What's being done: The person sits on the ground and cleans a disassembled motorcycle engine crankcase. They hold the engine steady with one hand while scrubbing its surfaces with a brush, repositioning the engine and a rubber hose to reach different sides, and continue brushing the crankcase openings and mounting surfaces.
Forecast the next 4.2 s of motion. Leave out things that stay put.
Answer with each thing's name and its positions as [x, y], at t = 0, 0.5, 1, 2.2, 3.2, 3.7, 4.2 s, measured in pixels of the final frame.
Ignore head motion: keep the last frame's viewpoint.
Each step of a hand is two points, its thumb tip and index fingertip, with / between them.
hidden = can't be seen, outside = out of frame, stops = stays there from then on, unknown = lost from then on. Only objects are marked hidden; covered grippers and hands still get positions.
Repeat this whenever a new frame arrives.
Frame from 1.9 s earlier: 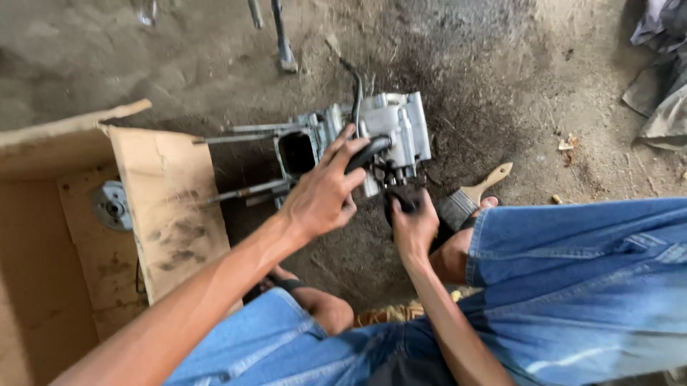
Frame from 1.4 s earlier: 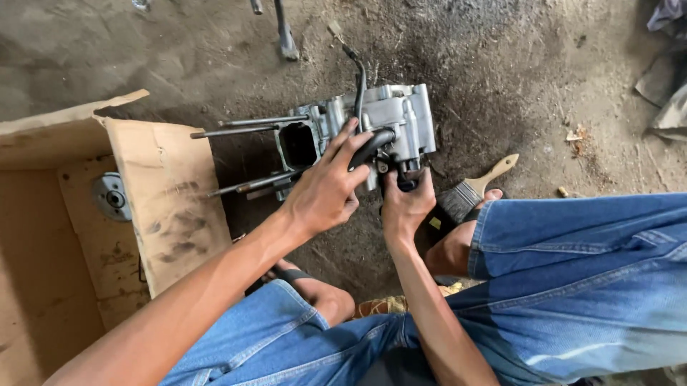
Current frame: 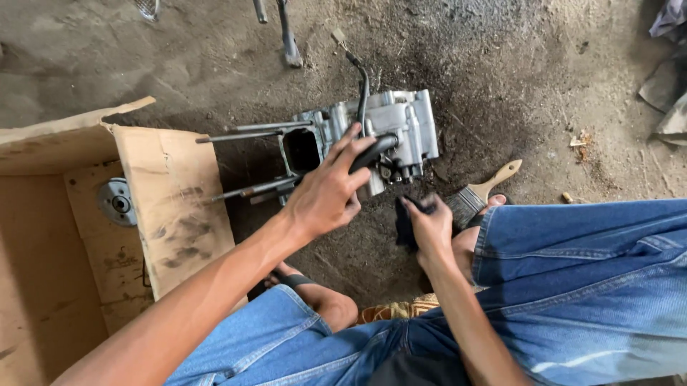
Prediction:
dark cleaning rag: [407, 220] [419, 183] [447, 208] [432, 186] [441, 196] [394, 191] [393, 179]
left hand: [348, 193]/[353, 185] [350, 199]/[356, 188] [350, 200]/[356, 188] [348, 200]/[357, 189] [362, 198]/[378, 167] [364, 202]/[387, 136] [370, 198]/[365, 137]
right hand: [405, 199]/[418, 206] [414, 174]/[428, 177] [435, 196]/[450, 194] [419, 186]/[433, 180] [435, 184]/[452, 181] [385, 199]/[393, 172] [392, 201]/[391, 165]

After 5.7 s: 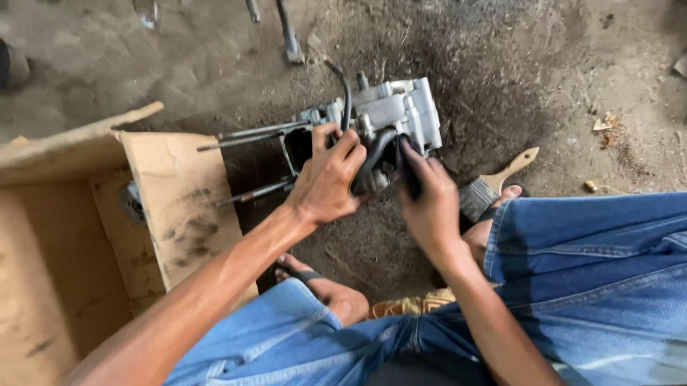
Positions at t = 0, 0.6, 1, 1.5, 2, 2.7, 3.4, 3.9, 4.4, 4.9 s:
dark cleaning rag: [408, 169] [404, 173] [397, 177] [393, 179] [388, 172] [401, 167] [396, 168] [391, 172] stops
left hand: [351, 190]/[356, 156] [361, 188]/[353, 166] [361, 191]/[347, 172] [354, 182]/[350, 168] [357, 185]/[347, 170] [374, 203]/[345, 181] [381, 189]/[348, 164] [366, 179]/[347, 149] [353, 177]/[346, 142] [359, 160]/[338, 90]
right hand: [401, 178]/[405, 143] [400, 189]/[400, 160] [394, 194]/[389, 161] [390, 187]/[384, 162] [387, 189]/[380, 163] [401, 188]/[402, 161] [404, 196]/[400, 161] [403, 195]/[396, 155] [385, 198]/[389, 157] [386, 183]/[396, 149]

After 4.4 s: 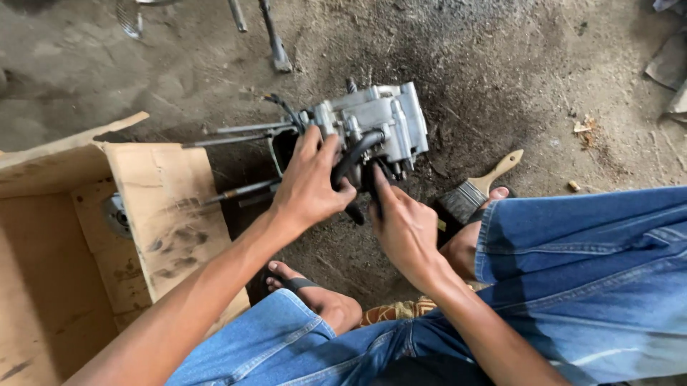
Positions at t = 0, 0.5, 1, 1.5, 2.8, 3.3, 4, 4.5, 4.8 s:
dark cleaning rag: [375, 180] [377, 180] [371, 185] [366, 177] [380, 188] [407, 206] [395, 187] [382, 172] [376, 170]
left hand: [342, 184]/[335, 150] [348, 168]/[325, 100] [340, 170]/[319, 94] [341, 165]/[305, 81] [344, 175]/[306, 87] [353, 173]/[309, 84] [354, 153]/[318, 102] stops
right hand: [375, 205]/[378, 164] [375, 190]/[385, 156] [369, 194]/[372, 156] [359, 184]/[380, 150] [382, 202]/[367, 164] [409, 222]/[409, 196] [397, 207]/[389, 167] [383, 186]/[378, 146] [378, 183]/[385, 146]

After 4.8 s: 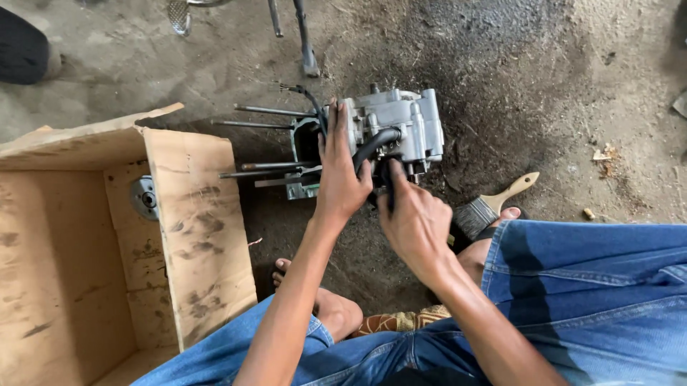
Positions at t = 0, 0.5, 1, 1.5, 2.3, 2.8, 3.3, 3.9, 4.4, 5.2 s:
dark cleaning rag: [386, 180] [386, 180] [384, 183] [407, 203] [402, 194] [419, 221] [414, 222] [416, 222] [403, 186] [415, 197]
left hand: [364, 160]/[340, 105] [364, 160]/[337, 105] [368, 159]/[337, 102] [365, 161]/[339, 104] [372, 174]/[339, 102] [391, 181]/[336, 97] [381, 169]/[337, 94] [385, 183]/[339, 98] stops
right hand: [387, 193]/[397, 158] [390, 198]/[398, 156] [382, 200]/[396, 159] [407, 200]/[408, 168] [402, 204]/[395, 171] [419, 227]/[418, 204] [412, 223]/[407, 192] [414, 230]/[411, 205] [411, 217]/[402, 184] [424, 224]/[417, 185]

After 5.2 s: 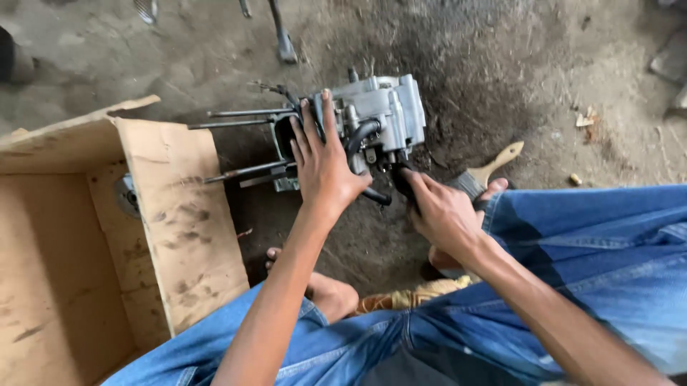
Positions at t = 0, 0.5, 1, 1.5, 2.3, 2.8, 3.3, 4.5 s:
metal engine crankcase with attached hose: [350, 131] [345, 134] [342, 143] [331, 116] [336, 99] [340, 107] [347, 171] [356, 182]
dark cleaning rag: [404, 182] [403, 188] [415, 127] [402, 85] [418, 92] [420, 86] [422, 157] [431, 145]
left hand: [371, 175]/[322, 93] [358, 175]/[295, 157] [353, 182]/[288, 206] [355, 141]/[270, 149] [271, 149]/[253, 125] [271, 152]/[253, 127] [275, 174]/[260, 163] [295, 173]/[277, 167]
right hand: [414, 209]/[405, 170] [420, 206]/[408, 182] [393, 176]/[410, 107] [377, 129]/[399, 64] [398, 129]/[412, 70] [410, 54]/[399, 58] [418, 135]/[406, 150] [417, 143]/[421, 121]

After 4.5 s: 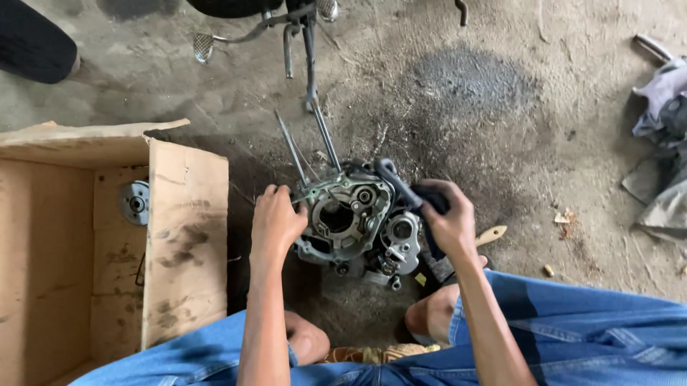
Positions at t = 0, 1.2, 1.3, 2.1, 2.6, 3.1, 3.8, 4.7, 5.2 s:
metal engine crankcase with attached hose: [357, 223] [337, 221] [336, 222] [335, 215] [344, 219] stops
dark cleaning rag: [432, 202] [400, 186] [398, 180] [402, 179] [409, 180] [407, 179] [418, 184] [425, 178] [414, 187]
left hand: [302, 205]/[287, 196] [365, 197]/[363, 188] [364, 198]/[363, 188] [371, 206]/[372, 193] [393, 210]/[386, 197] [392, 220]/[388, 198] stops
right hand: [419, 198]/[426, 179] [390, 192]/[399, 174] [387, 188]/[394, 173] [393, 187]/[400, 173] [403, 190]/[406, 175] [401, 191]/[411, 173] [411, 181]/[419, 171] [417, 176]/[425, 165] [415, 184]/[422, 163]

